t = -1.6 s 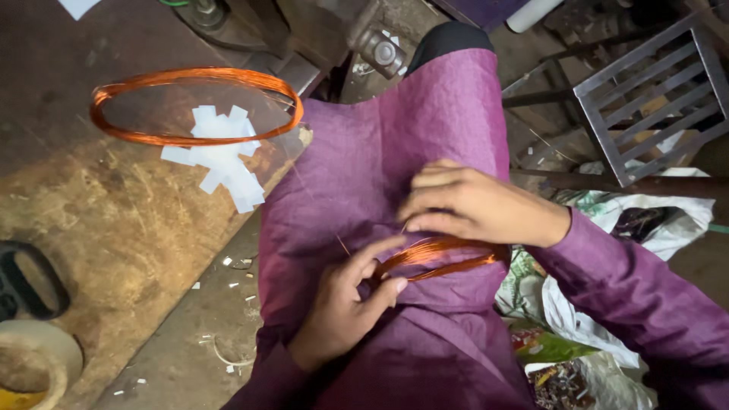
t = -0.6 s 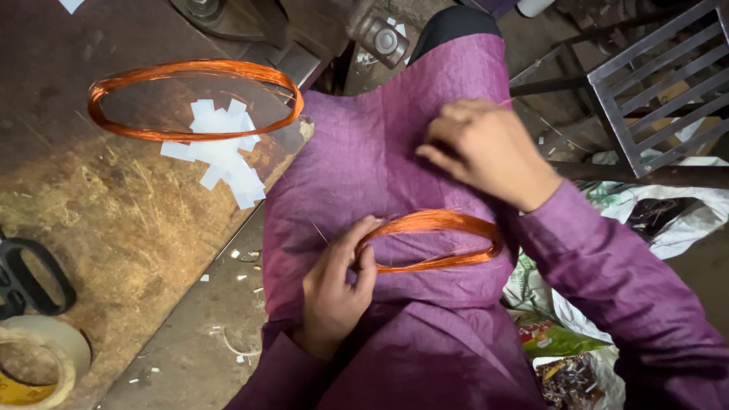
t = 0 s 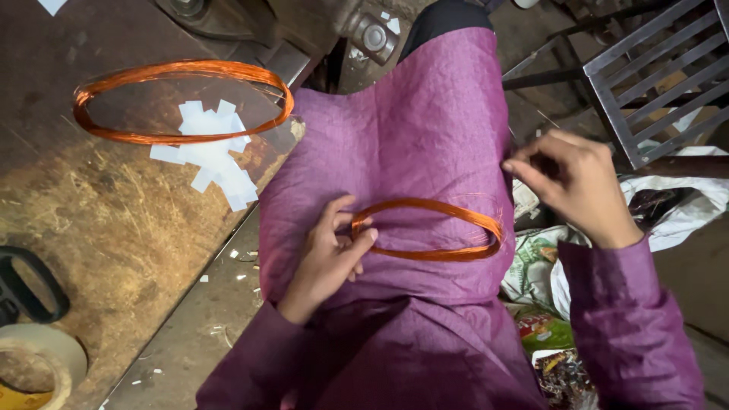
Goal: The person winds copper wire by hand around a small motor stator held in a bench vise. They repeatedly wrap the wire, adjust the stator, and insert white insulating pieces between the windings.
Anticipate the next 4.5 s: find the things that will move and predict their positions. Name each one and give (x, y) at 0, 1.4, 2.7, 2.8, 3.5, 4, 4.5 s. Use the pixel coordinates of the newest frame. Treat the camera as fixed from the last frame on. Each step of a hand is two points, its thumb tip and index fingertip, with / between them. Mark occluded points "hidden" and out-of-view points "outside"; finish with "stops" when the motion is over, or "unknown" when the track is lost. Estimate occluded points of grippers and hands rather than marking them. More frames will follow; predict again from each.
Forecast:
orange copper wire coil: (426, 230) (426, 228) (425, 229) (422, 229) (400, 221) (407, 227) (407, 234)
left hand: (368, 237)/(353, 203) (354, 219)/(370, 242) (354, 234)/(360, 266) (361, 238)/(364, 271) (351, 246)/(354, 274) (362, 248)/(369, 277) (352, 247)/(357, 276)
right hand: (509, 168)/(519, 160) (568, 222)/(566, 220) (468, 270)/(461, 249) (447, 278)/(454, 248) (370, 274)/(367, 264) (390, 287)/(385, 226) (505, 170)/(498, 186)

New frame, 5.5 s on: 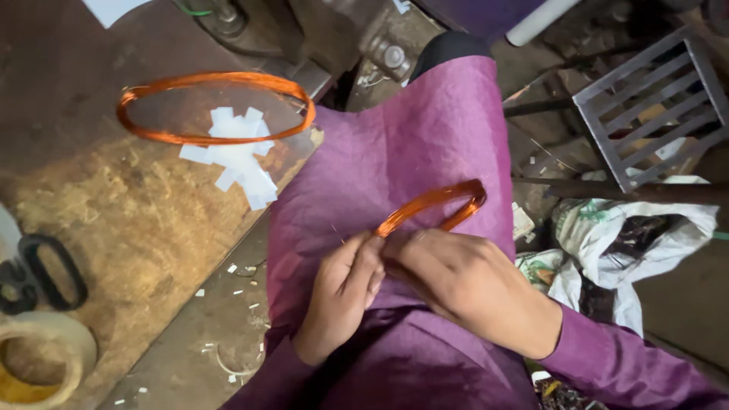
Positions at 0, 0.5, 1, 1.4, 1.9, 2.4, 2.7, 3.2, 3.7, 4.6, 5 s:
orange copper wire coil: (426, 219) (419, 218) (428, 224) (444, 226) (423, 213) (418, 215) (428, 227) (419, 238) (410, 225) (471, 242) (456, 245)
left hand: (373, 244)/(388, 257) (373, 236)/(375, 266) (366, 226)/(369, 259) (388, 235)/(384, 268) (356, 221)/(361, 250) (350, 228)/(357, 256) (365, 239)/(370, 270) (371, 255)/(372, 283) (341, 258)/(358, 271) (405, 266)/(411, 257) (367, 228)/(372, 273)
right hand: (407, 289)/(400, 263) (415, 255)/(414, 238) (398, 277)/(401, 263) (422, 280)/(421, 267) (431, 280)/(441, 270) (432, 249)/(427, 253) (448, 256)/(463, 246) (463, 217)/(483, 217) (575, 188)/(587, 171) (422, 312)/(383, 294) (412, 269)/(399, 245)

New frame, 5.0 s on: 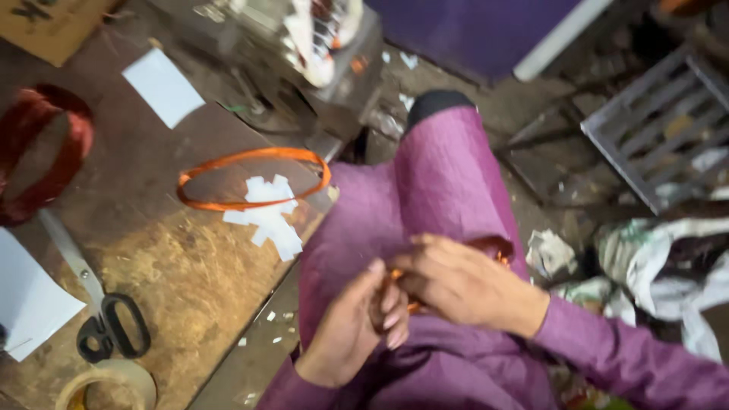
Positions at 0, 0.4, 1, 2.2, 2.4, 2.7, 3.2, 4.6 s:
orange copper wire coil: (451, 271) (434, 278) (443, 231) (366, 48) (355, 52) (353, 56) (356, 62) (356, 65)
left hand: (372, 264)/(381, 304) (362, 260)/(366, 296) (291, 237)/(336, 245) (263, 10)/outside (274, 13)/outside (278, 16)/outside (268, 11)/outside (259, 21)/outside
right hand: (412, 297)/(397, 277) (417, 281)/(414, 263) (422, 228)/(428, 211) (305, 69)/(314, 52) (331, 55)/(346, 26) (330, 39)/(334, 24) (343, 45)/(344, 34) (358, 40)/(358, 32)

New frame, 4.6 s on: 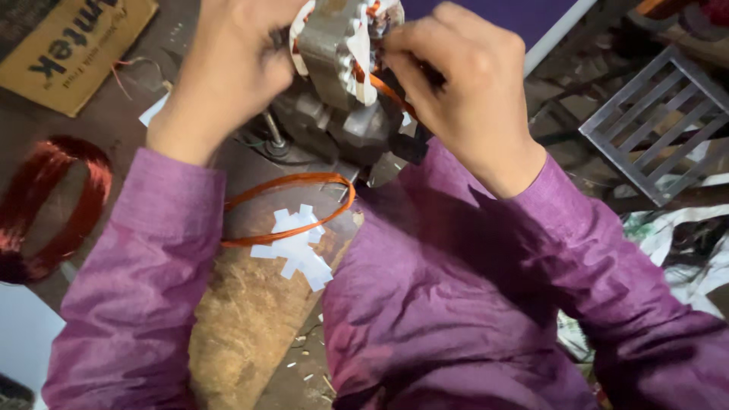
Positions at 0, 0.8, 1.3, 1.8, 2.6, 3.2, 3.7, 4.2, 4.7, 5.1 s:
orange copper wire coil: (396, 80) (407, 62) (415, 65) (444, 65) (434, 73) (442, 76) (440, 71) (438, 77) (444, 69) (422, 59)
small motor stator: (339, 43) (338, 32) (353, 38) (353, 38) (347, 39) (352, 47) (342, 35) (343, 53) (346, 40) (346, 43)
metal vise handle: hidden hidden hidden hidden (413, 149) (427, 114) (403, 152) (413, 159) (434, 140) (419, 145)
left hand: (295, 48)/(320, 17) (310, 41)/(317, 18) outside (341, 10)/outside (328, 35)/(284, 15) (341, 27)/(302, 12) (336, 21)/(300, 10) (333, 34)/(294, 26) (334, 25)/(284, 10) (355, 51)/(308, 42)
right hand: (399, 56)/(401, 48) (400, 45)/(409, 37) (401, 55)/(412, 36) (450, 137)/(477, 135) (422, 149)/(433, 128) (465, 62)/(473, 26) (413, 193)/(387, 208) (447, 145)/(454, 122) (377, 137)/(403, 89) (395, 169)/(424, 131)

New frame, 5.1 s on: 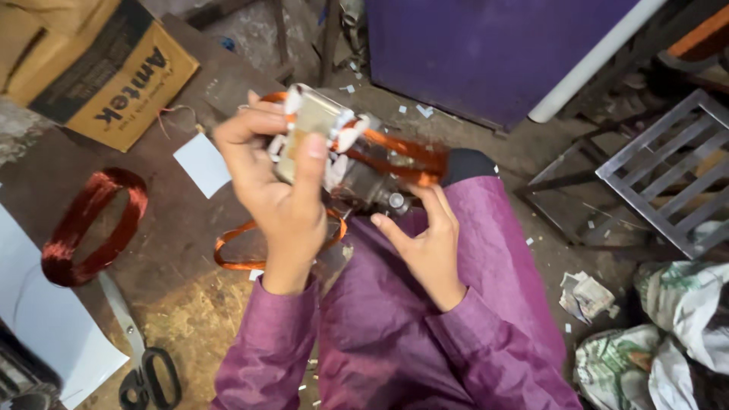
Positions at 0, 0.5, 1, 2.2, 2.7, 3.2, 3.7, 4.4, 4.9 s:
orange copper wire coil: (376, 146) (391, 164) (396, 165) (375, 181) (377, 178) (389, 165) (399, 150) (376, 165) (376, 165)
small motor stator: (313, 134) (311, 136) (319, 136) (316, 121) (314, 123) (328, 131) (328, 120) (347, 126) (347, 126)
metal vise handle: (396, 202) (398, 207) (427, 167) (364, 252) (365, 245) (440, 145) (436, 150) (408, 162) (408, 162)
left hand: (320, 140)/(284, 133) (297, 131)/(274, 119) (308, 123)/(281, 107) (303, 116)/(278, 103) (302, 116)/(279, 107) (319, 116)/(293, 107) (322, 116)/(288, 94) (230, 307)/(229, 306) (311, 331)/(301, 314)
right hand: (377, 219)/(405, 188) (423, 213)/(397, 222) (453, 123)/(480, 95) (492, 261)/(465, 251) (403, 216)/(400, 197) (467, 84)/(465, 109) (475, 80)/(460, 106) (330, 322)/(319, 305) (337, 301)/(338, 293)

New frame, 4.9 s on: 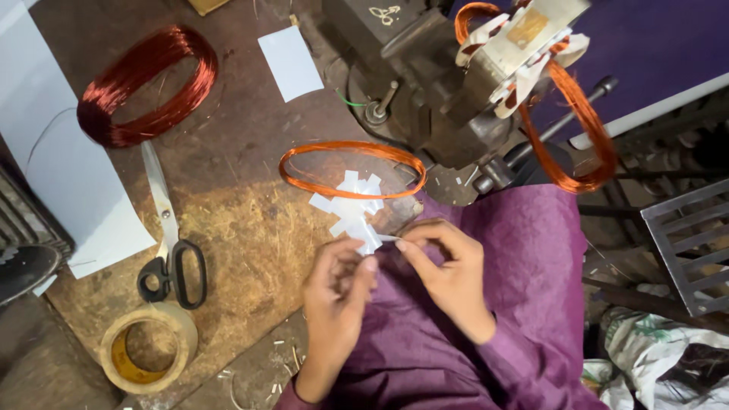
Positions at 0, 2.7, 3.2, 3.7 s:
small white insulating piece: (387, 238) (586, 65) hidden hidden
left hand: (370, 266)/(362, 246) (469, 33)/(455, 40) unknown
right hand: (404, 244)/(408, 237) (607, 103)/(616, 87) (655, 123)/(671, 125) (406, 260)/(398, 243)

